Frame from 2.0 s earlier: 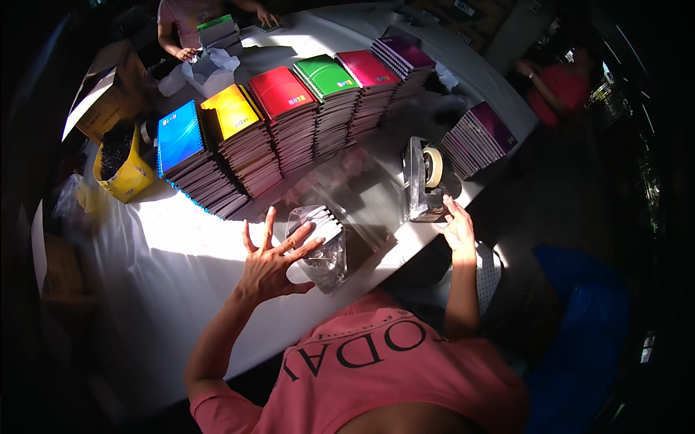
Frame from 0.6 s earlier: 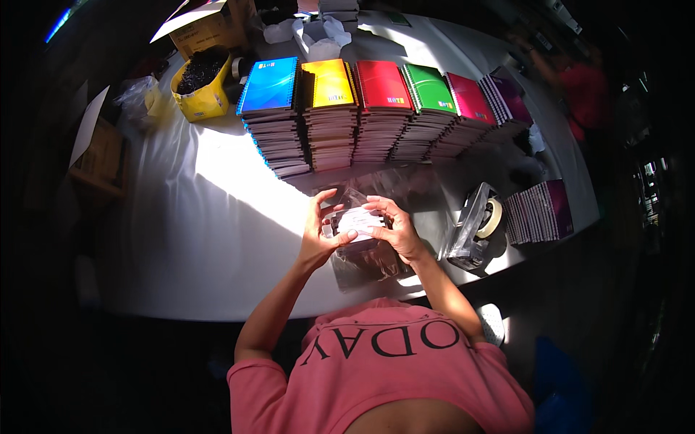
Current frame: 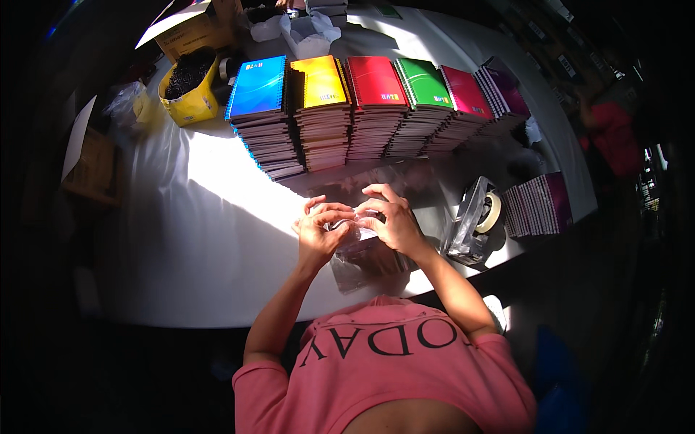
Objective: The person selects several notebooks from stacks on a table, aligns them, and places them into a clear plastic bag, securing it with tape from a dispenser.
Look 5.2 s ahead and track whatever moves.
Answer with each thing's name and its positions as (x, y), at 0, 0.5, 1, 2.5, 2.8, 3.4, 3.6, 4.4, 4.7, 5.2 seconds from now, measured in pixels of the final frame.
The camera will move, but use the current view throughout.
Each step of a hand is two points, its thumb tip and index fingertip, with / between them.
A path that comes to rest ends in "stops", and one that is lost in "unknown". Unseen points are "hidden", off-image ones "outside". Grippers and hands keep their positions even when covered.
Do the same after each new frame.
notebook bundle in clear plastic bag: (358, 234) (359, 232) (362, 230) (363, 232) (375, 236) (377, 245) (365, 240) (369, 242) stops
left hand: (350, 226)/(351, 217) (350, 242)/(360, 231) (349, 249)/(362, 240) (368, 239)/(364, 198) (356, 265)/(341, 216) (354, 269)/(326, 249) (344, 280)/(335, 247) (343, 271)/(359, 246) (346, 271)/(374, 237) (341, 271)/(374, 237)
right hand: (359, 223)/(359, 211) (392, 256)/(379, 247) (485, 240)/(474, 243) (335, 262)/(346, 269) (393, 255)/(390, 210) (414, 255)/(431, 224) (376, 269)/(384, 239) (390, 272)/(370, 251) (411, 240)/(399, 223) (482, 224)/(488, 219)

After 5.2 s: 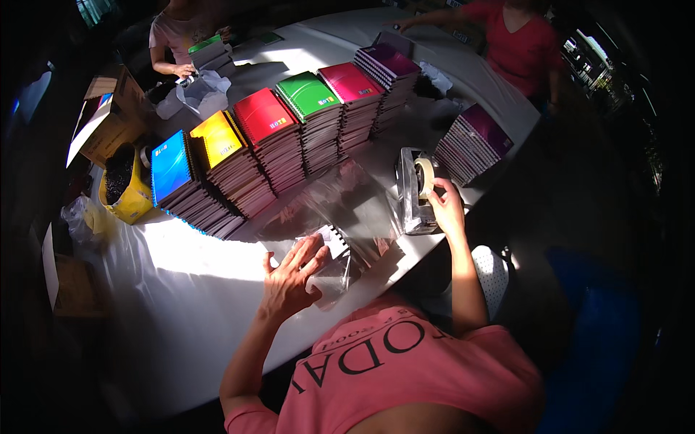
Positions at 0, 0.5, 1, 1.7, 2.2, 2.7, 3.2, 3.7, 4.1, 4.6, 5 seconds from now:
left hand: (314, 292)/(325, 250) (306, 294)/(333, 254) (306, 294)/(336, 251) (300, 292)/(336, 253) (333, 264)/(327, 252) (310, 231)/(257, 200) (315, 240)/(312, 236) (329, 267)/(294, 218) (325, 268)/(333, 257) (325, 271)/(333, 260) (328, 270)/(324, 247)
right hand: (425, 190)/(431, 183) (436, 235)/(442, 237) (338, 233)/(337, 232) (327, 239)/(298, 182) (329, 254)/(325, 244) (318, 250)/(312, 189) (321, 238)/(318, 233) (332, 239)/(327, 239) (384, 251)/(372, 235) (440, 206)/(432, 213) (441, 236)/(442, 233)

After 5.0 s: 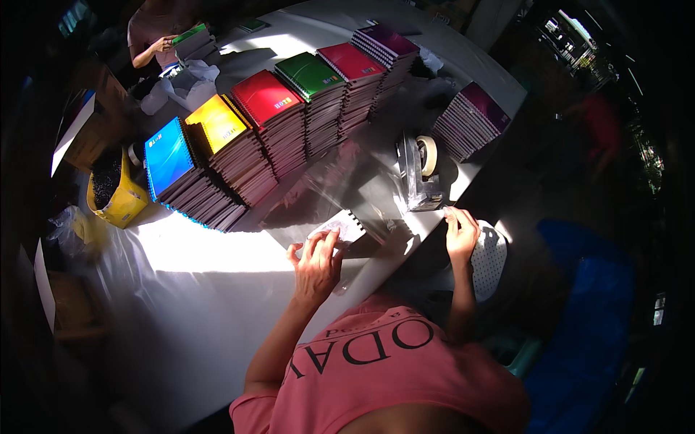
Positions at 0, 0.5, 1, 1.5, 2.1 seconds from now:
notebook bundle in clear plastic bag: (340, 233) (343, 232) (344, 236) (353, 222) (485, 100)
left hand: (340, 253)/(334, 230) (344, 251)/(345, 231) (348, 264)/(343, 229) (366, 251)/(382, 233) (350, 236)/(318, 211)
right hand: (447, 211)/(447, 208) (350, 235)/(350, 252) (344, 240)/(355, 261) (396, 206)/(377, 212) (506, 99)/(489, 84)

